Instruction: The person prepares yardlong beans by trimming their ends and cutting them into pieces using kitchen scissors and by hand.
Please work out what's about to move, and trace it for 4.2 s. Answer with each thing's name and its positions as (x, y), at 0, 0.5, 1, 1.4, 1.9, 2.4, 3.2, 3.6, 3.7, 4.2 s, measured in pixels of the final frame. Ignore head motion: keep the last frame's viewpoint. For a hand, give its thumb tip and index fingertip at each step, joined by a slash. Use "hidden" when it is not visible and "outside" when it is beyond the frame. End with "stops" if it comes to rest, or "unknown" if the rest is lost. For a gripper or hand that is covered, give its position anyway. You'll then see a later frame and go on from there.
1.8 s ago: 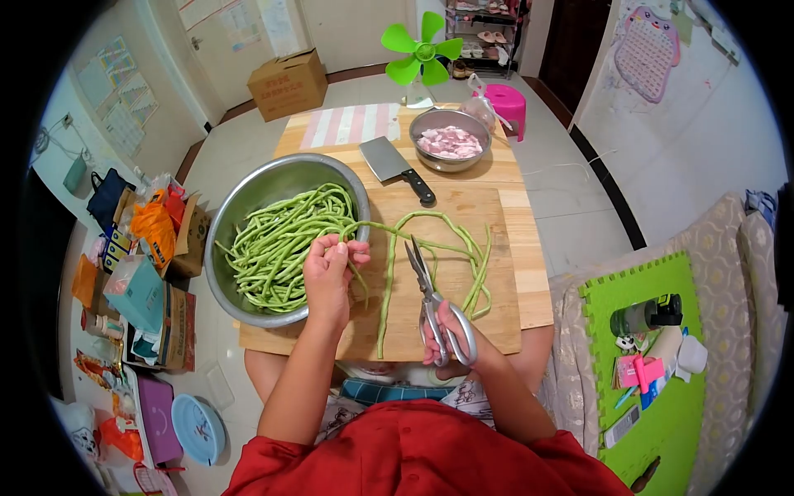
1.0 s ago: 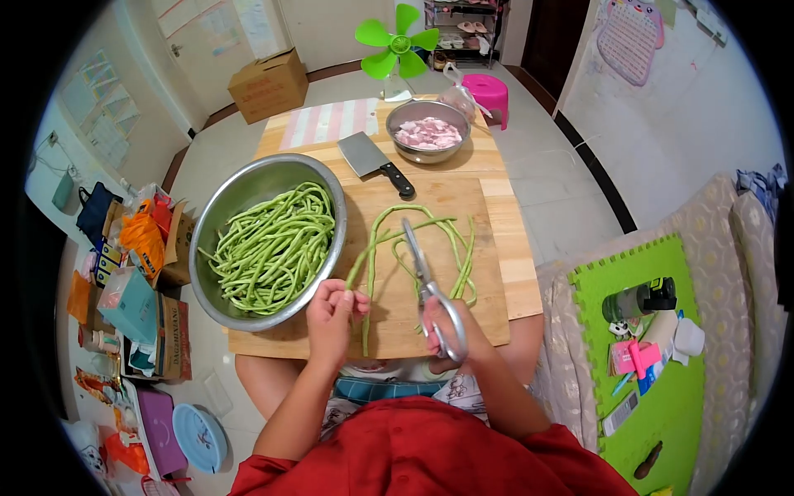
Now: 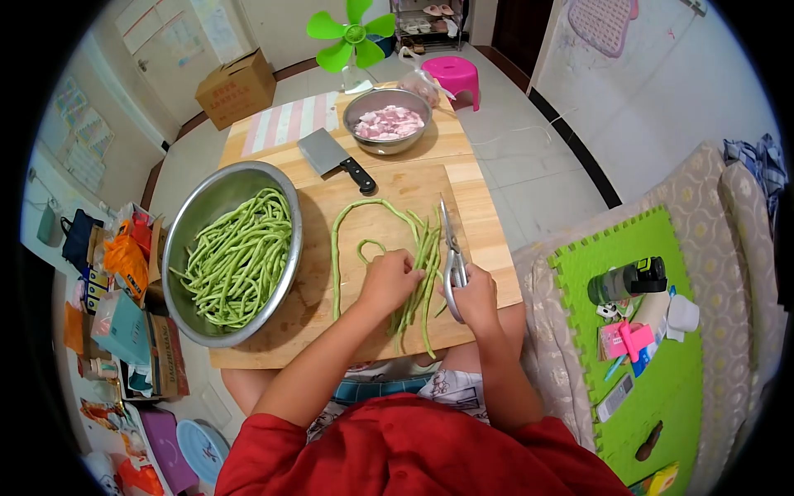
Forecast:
silver kitchen scissors: (452, 252) (457, 240) (432, 261) (390, 294) (388, 287) (394, 286) (467, 257) (456, 246) (456, 244) (447, 236)
thin curved yardlong bean: (372, 243) (383, 252) (374, 239) (356, 234) (356, 237) (363, 241) (415, 279) (414, 278) (414, 278) hidden
long thick yardlong bean: (360, 202) (360, 202) (360, 202) (360, 202) (360, 202) (360, 202) (360, 202) (363, 198) (366, 202) (337, 150)
left hand: (422, 269)/(408, 264) (378, 256)/(361, 259) (348, 251)/(348, 254) (338, 257)/(339, 260) (349, 268)/(347, 268) (355, 269)/(354, 270) (393, 262)/(392, 246) (361, 228)/(346, 202) (359, 224)/(345, 210) (325, 152)/(335, 159)
right hand: (441, 282)/(460, 280) (446, 268)/(463, 268) (422, 279)/(431, 296) (401, 301)/(400, 336) (401, 290)/(395, 330) (400, 296)/(401, 330) (445, 281)/(457, 287) (440, 272)/(459, 276) (442, 268)/(461, 271) (424, 266)/(453, 268)

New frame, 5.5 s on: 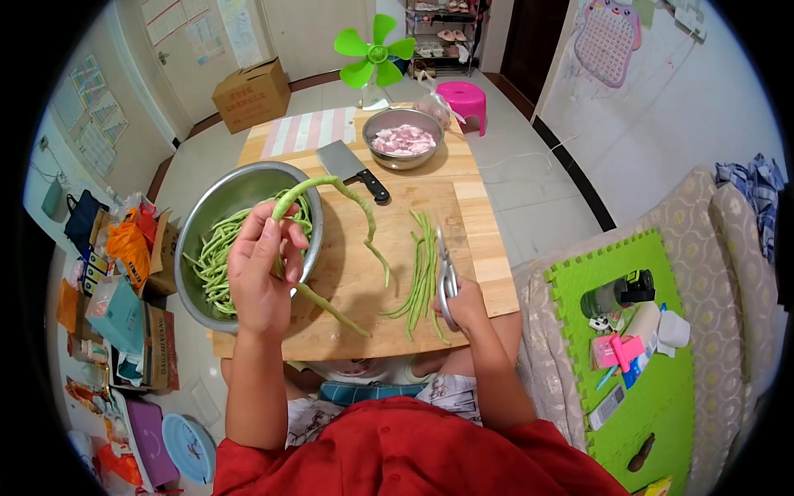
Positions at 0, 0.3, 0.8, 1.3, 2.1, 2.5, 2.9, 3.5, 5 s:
silver kitchen scissors: (445, 270) (445, 277) (414, 288) (378, 294) (359, 300) (370, 278) (422, 242) (447, 255) (324, 267)
long thick yardlong bean: hidden (313, 188) (310, 204) (318, 211) (313, 233) (347, 209) (353, 236) (407, 275) hidden
right hand: (437, 300)/(444, 292) (442, 307)/(451, 303) (408, 311)/(414, 323) (374, 322)/(378, 330) (372, 332)/(376, 351) (364, 301)/(372, 326) (417, 246)/(416, 280) (442, 278)/(454, 280) (315, 297)/(323, 299)

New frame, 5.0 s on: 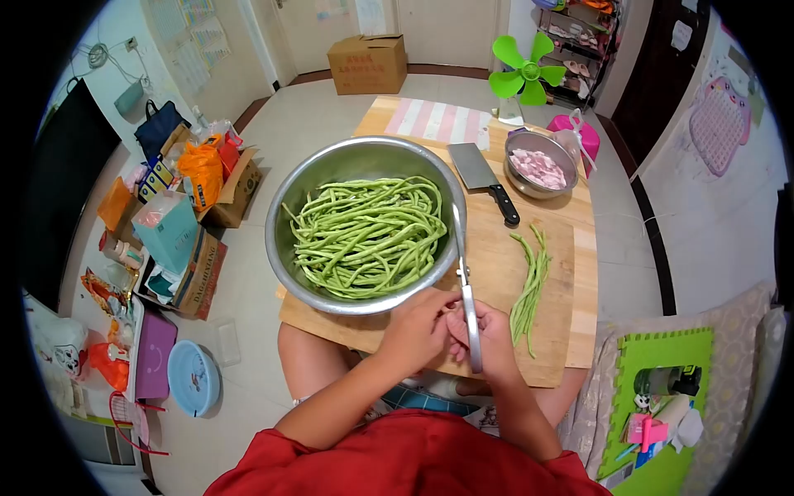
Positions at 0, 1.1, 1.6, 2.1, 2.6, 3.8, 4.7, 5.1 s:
silver kitchen scissors: (465, 281) (442, 263) (447, 265) (444, 275) (423, 211) (431, 286) (427, 306) (411, 315)
green yardlong bean: hidden hidden (367, 236) (376, 219) (389, 328) (350, 346) (335, 388) (336, 377)
left hand: (448, 312)/(456, 293) (366, 234)/(372, 214) (366, 236)/(358, 224) (358, 221)/(354, 216) (359, 333)/(357, 319) (359, 287)/(351, 291) (334, 280)/(338, 272) (341, 278)/(339, 272)
right hand: (448, 310)/(451, 312) (434, 275)/(430, 303) (439, 281)/(436, 308) (435, 289)/(434, 315) (387, 243)/(403, 243) (402, 323)/(405, 309) (413, 333)/(423, 331) (398, 347)/(419, 335)

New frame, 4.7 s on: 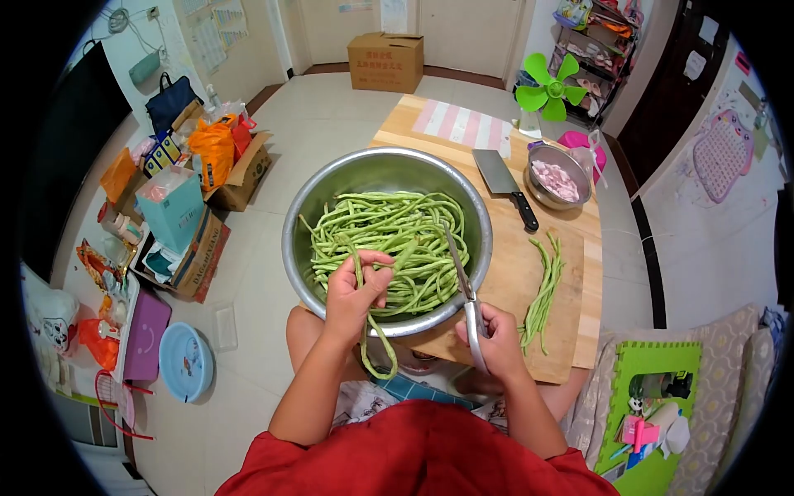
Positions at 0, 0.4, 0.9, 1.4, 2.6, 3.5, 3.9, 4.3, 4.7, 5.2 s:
silver kitchen scissors: (469, 298) (455, 305) (457, 309) (457, 312) (458, 310) (451, 320) (452, 319) (458, 317) (547, 296) (585, 303)
green yardlong bean: (381, 374) (382, 364) (388, 369) (387, 371) (386, 374) (365, 273) (369, 287) (405, 298) (521, 356) (536, 295)
left hand: (389, 267)/(390, 259) (393, 265)/(390, 259) (408, 276)/(406, 273) (410, 278)/(410, 273) (398, 267)/(409, 266) (296, 244)/(297, 212) (323, 258)/(335, 229) (360, 254)/(366, 229) (531, 285)/(533, 289) (551, 251)/(543, 241)
right hand: (455, 322)/(462, 321) (444, 335)/(459, 325) (447, 337)/(469, 333) (452, 343)/(469, 339) (445, 342)/(471, 334) (452, 355)/(470, 348) (451, 354)/(468, 348) (459, 346)/(473, 348) (532, 320)/(530, 329) (576, 316)/(563, 332)

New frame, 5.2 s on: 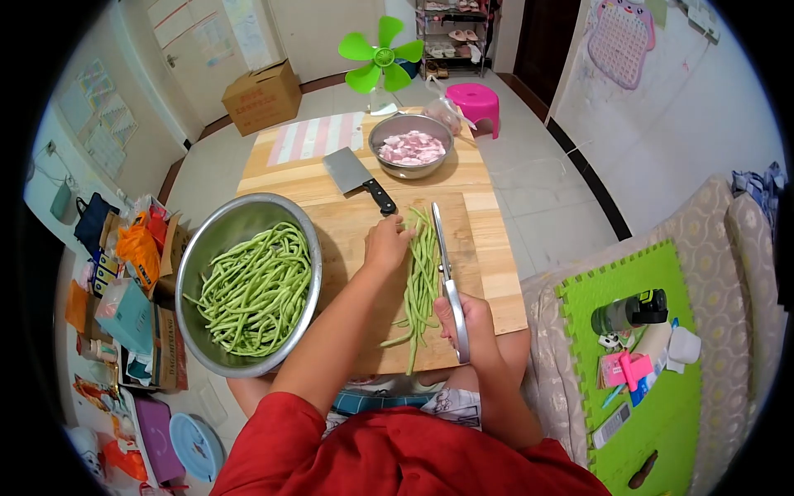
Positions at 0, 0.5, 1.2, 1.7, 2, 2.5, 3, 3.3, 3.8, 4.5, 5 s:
silver kitchen scissors: (447, 275) (374, 293) (263, 291) (244, 280) (243, 280) (242, 283) (256, 261) (224, 226) (231, 303) (261, 288) (249, 281)
pale blemished yardlong bean: hidden hidden hidden hidden hidden (197, 286) (239, 342) (199, 339) (245, 376) (274, 394) (264, 409)
left hand: (408, 228)/(400, 221) (324, 306)/(330, 300) (219, 288)/(220, 280) (232, 295)/(231, 290) (208, 270)/(212, 265) (188, 285)/(188, 274) (210, 365)/(210, 352) (137, 314)/(152, 316) (175, 294)/(185, 294) (210, 306)/(233, 303) (226, 318)/(242, 301)
right hand: (433, 296)/(438, 314) (365, 315)/(382, 332) (254, 314)/(278, 337) (235, 295)/(257, 321) (234, 298)/(256, 322) (232, 302)/(255, 322) (239, 288)/(252, 291) (222, 269)/(228, 263) (236, 345)/(242, 336) (250, 331)/(260, 322) (237, 322)/(245, 309)

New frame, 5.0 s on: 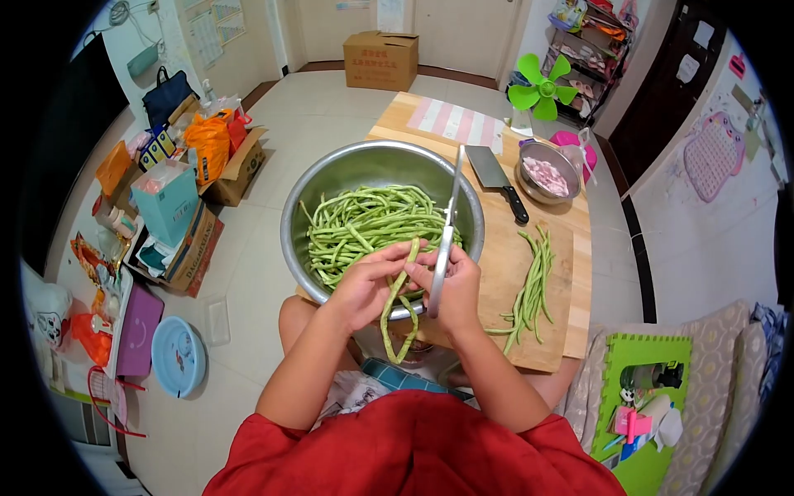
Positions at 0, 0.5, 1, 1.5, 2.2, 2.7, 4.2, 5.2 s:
silver kitchen scissors: (448, 227) (448, 246) (442, 302) (440, 304) (450, 292) (432, 264) (446, 255) (470, 248)
pale blemished yardlong bean: (396, 358) (369, 337) (364, 345) (368, 347) (386, 306) (413, 288) (396, 273) (438, 273)
left hand: (402, 251)/(417, 241) (391, 232)/(400, 238) (391, 254)/(399, 264) (396, 259)/(404, 269) (393, 298)/(402, 236) (400, 309)/(406, 234) (364, 242)/(369, 230) (415, 291)/(417, 277)
right hand: (411, 260)/(422, 251) (435, 260)/(438, 281) (439, 337)/(449, 336) (435, 338)/(444, 340) (436, 320)/(443, 317) (410, 298)/(417, 290) (422, 284)/(431, 275) (442, 274)/(443, 276)

